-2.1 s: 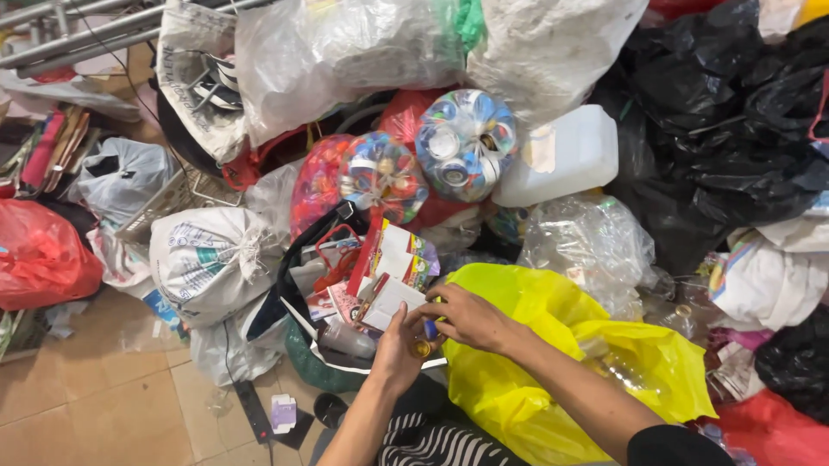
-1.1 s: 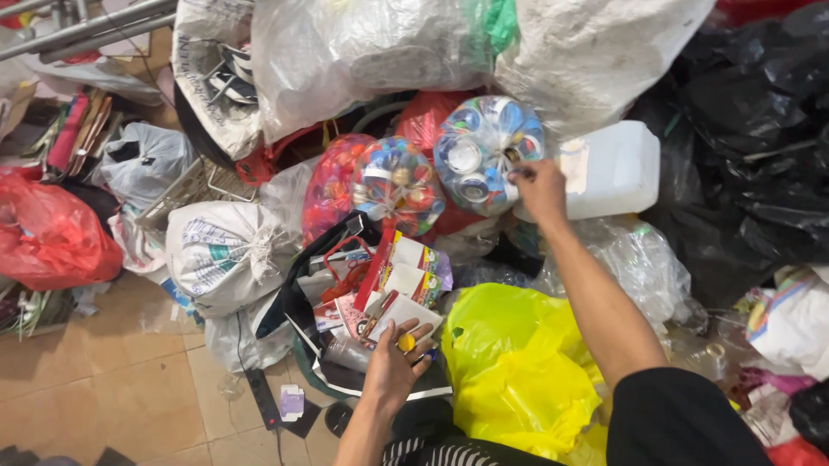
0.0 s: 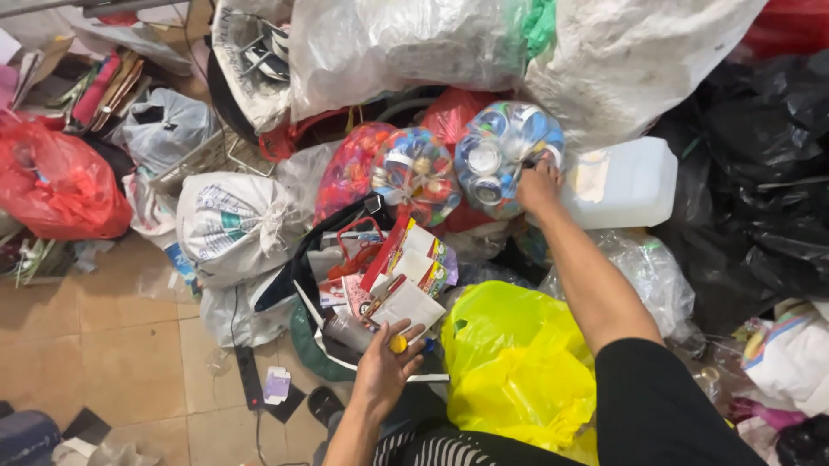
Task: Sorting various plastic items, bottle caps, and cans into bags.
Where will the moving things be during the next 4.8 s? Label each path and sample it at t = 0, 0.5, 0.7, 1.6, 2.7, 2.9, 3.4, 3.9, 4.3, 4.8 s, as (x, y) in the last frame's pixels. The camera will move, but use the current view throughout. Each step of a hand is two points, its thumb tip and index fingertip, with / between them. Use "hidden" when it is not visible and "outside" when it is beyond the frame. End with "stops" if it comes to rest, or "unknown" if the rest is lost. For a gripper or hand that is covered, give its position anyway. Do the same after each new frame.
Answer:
yellow bottle cap: (398, 344) (427, 332) (469, 264) hidden hidden hidden hidden hidden hidden hidden
black tote bag of cardboard packaging: (372, 291) (372, 291) (372, 291) (372, 291) (387, 300) (396, 305) (491, 353) stops
small open white woven sack: (268, 290) (268, 290) (268, 290) (268, 290) (268, 290) (268, 290) (287, 301) (280, 290) (277, 291) (281, 282)
left hand: (383, 323)/(408, 320) (403, 313)/(431, 313) (402, 319)/(428, 314) (374, 332)/(396, 323) (296, 306)/(325, 300) (265, 298)/(289, 294) (287, 324)/(283, 328) (291, 317)/(290, 314) (289, 317)/(290, 312) (294, 306)/(294, 308)
right hand: (516, 181)/(521, 165) (426, 339)/(420, 322) (464, 271)/(465, 254) (526, 154)/(524, 149) (367, 385)/(373, 359) (299, 381)/(304, 361) (321, 304)/(318, 302) (306, 318)/(303, 313) (305, 309)/(303, 303) (297, 296)/(297, 289)

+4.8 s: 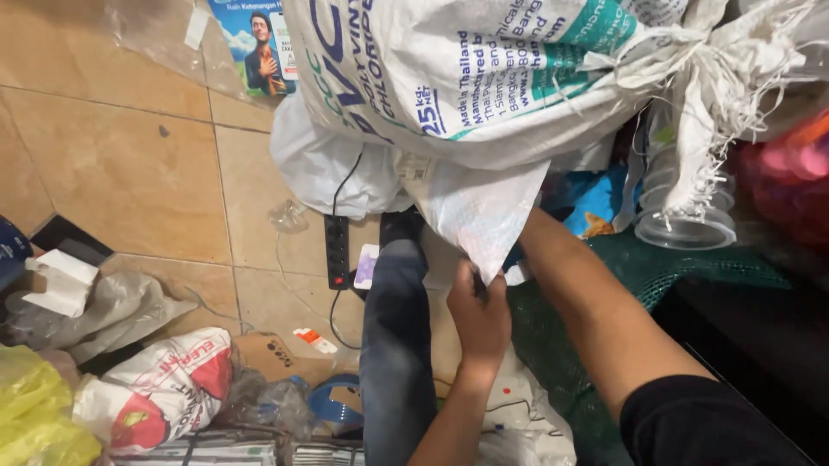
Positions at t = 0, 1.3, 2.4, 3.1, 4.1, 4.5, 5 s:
small open white woven sack: (479, 210) (461, 196) (425, 205) stops
left hand: (500, 275)/(495, 276) (477, 254)/(466, 232) outside unknown
right hand: (436, 186)/(429, 162) (449, 154)/(452, 143) outside outside unknown

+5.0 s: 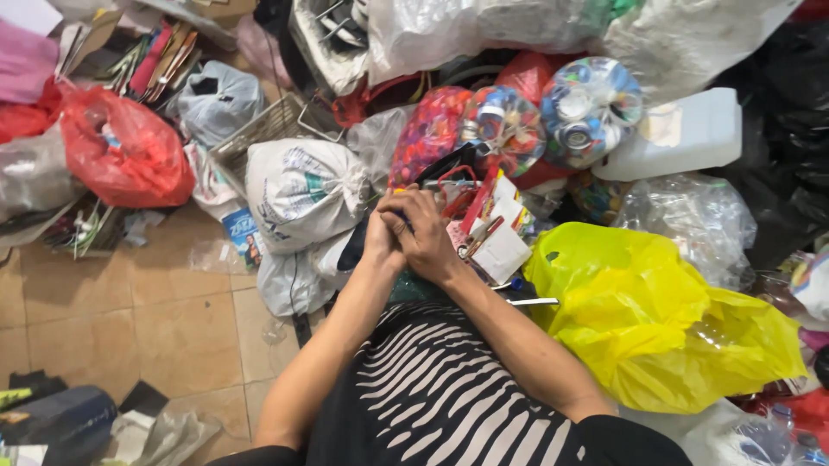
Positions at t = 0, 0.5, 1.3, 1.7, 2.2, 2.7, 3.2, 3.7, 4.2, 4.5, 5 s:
handful of blue and yellow caps: (402, 201) (468, 214) (507, 237) (490, 234) (472, 230) (468, 243) (466, 237) (464, 233) (485, 237) (502, 233) (489, 234)
blue and white bottle cap: hidden hidden (532, 221) (529, 211) (519, 131) (515, 113) hidden hidden hidden hidden hidden
blue and white bottle cap: hidden hidden hidden hidden hidden hidden hidden hidden (495, 223) (540, 181) (612, 90)
left hand: (389, 185)/(411, 182) (454, 193)/(474, 191) (495, 219)/(511, 218) (489, 214)/(504, 218) (468, 210)/(478, 216) (462, 222)/(472, 229) (461, 217)/(471, 225) (456, 213)/(467, 219) (476, 212)/(486, 221) (498, 210)/(507, 226) (481, 210)/(491, 224)
right hand: (386, 218)/(384, 207) (474, 205)/(469, 189) (527, 222)/(528, 205) (538, 202)/(533, 202) (515, 130)/(519, 127) (511, 119)/(514, 109) (509, 130)/(518, 109) (518, 133)/(514, 120) (505, 217)/(502, 207) (539, 180)/(538, 177) (609, 87)/(616, 88)

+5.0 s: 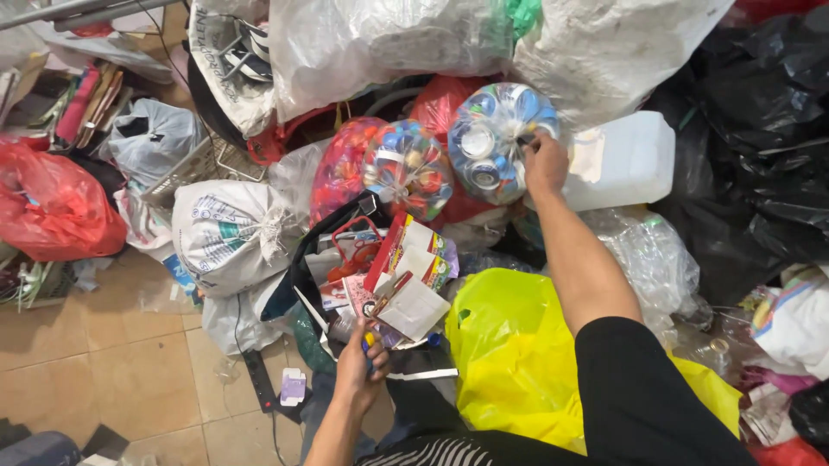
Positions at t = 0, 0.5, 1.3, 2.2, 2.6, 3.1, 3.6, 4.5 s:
handful of blue and yellow caps: (369, 349) (390, 332) (378, 346) (331, 350) (340, 332) (357, 311) hidden hidden
dark blue bottle cap: hidden hidden (375, 342) (427, 174) hidden hidden hidden hidden
light blue bottle cap: hidden hidden hidden hidden hidden hidden (426, 245) (412, 189)
left hand: (361, 319)/(374, 335) (377, 305)/(398, 322) (355, 316)/(395, 336) (333, 342)/(343, 331) (341, 324)/(354, 319) (353, 305)/(367, 302) (391, 299)/(402, 315) (336, 332)/(347, 343)
right hand: (525, 142)/(534, 143) (491, 173)/(496, 164) (377, 349)/(369, 335) (417, 175)/(422, 172) (424, 179)/(424, 173) (380, 280)/(378, 264) (428, 243)/(435, 242) (410, 204)/(407, 184)

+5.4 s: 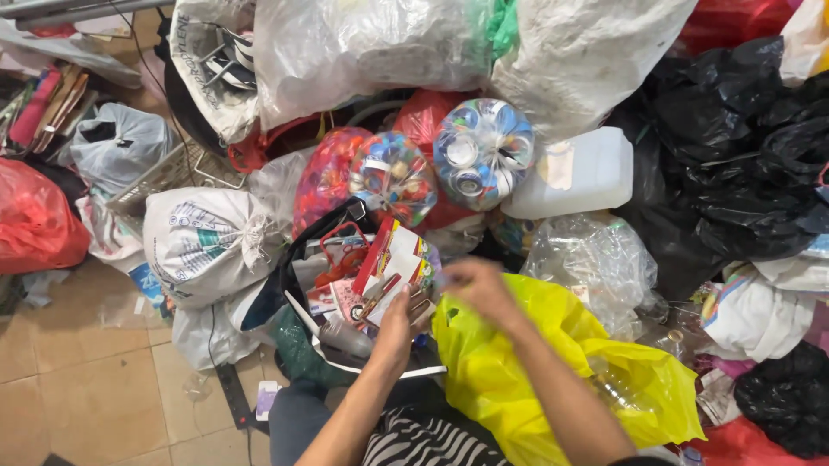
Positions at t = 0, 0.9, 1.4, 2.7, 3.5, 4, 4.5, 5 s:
black tote bag of cardboard packaging: (363, 287) (363, 287) (363, 287) (363, 287) (363, 287) (366, 289) (321, 305) (385, 292)
small open white woven sack: (256, 306) (256, 306) (256, 306) (256, 306) (256, 306) (256, 306) (256, 306) (238, 307)
light blue bottle cap: (440, 280) (515, 142) hidden hidden hidden hidden hidden hidden
left hand: (402, 290)/(420, 287) (381, 300)/(389, 295) (360, 319)/(372, 312) (358, 322)/(369, 315) (357, 320)/(370, 314) (325, 309)/(338, 301) (191, 337)/(206, 331) (200, 341)/(202, 340)
right hand: (443, 289)/(441, 273) (512, 148)/(511, 144) (534, 150)/(538, 147) (525, 154)/(524, 130) (525, 146)/(531, 139) (454, 311)/(455, 291) (263, 426)/(262, 398) (251, 308)/(246, 303)

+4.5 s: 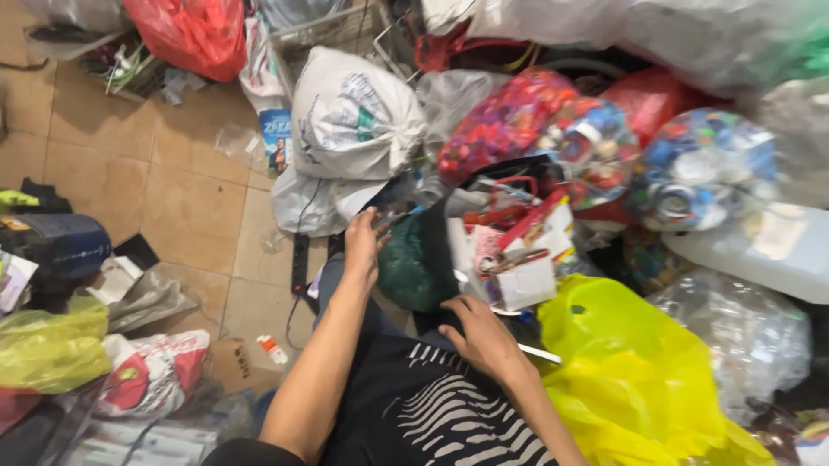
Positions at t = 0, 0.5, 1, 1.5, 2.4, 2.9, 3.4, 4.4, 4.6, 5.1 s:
small open white woven sack: (369, 201) (362, 200) (373, 190) (373, 189) (370, 188) (359, 186) stops
handful of yellow, orange and blue caps: hidden hidden hidden hidden hidden (376, 157) (413, 260) (511, 267) (512, 272) (515, 280)
left hand: (370, 210)/(378, 209) (332, 208)/(329, 208) (367, 203)/(352, 189) (363, 208)/(359, 194) (360, 210)/(356, 203) (338, 195)/(343, 192) (410, 227)/(432, 243) (504, 220)/(532, 223) (500, 227)/(526, 224) (498, 239)/(530, 239)
right hand: (443, 329)/(446, 304) (379, 202)/(374, 195) (363, 228)/(362, 226) (383, 227)/(381, 224) (383, 203)/(384, 200) (366, 155)/(373, 150) (399, 261)/(405, 256) (539, 283)/(539, 264) (554, 287)/(548, 269) (550, 281)/(549, 262)

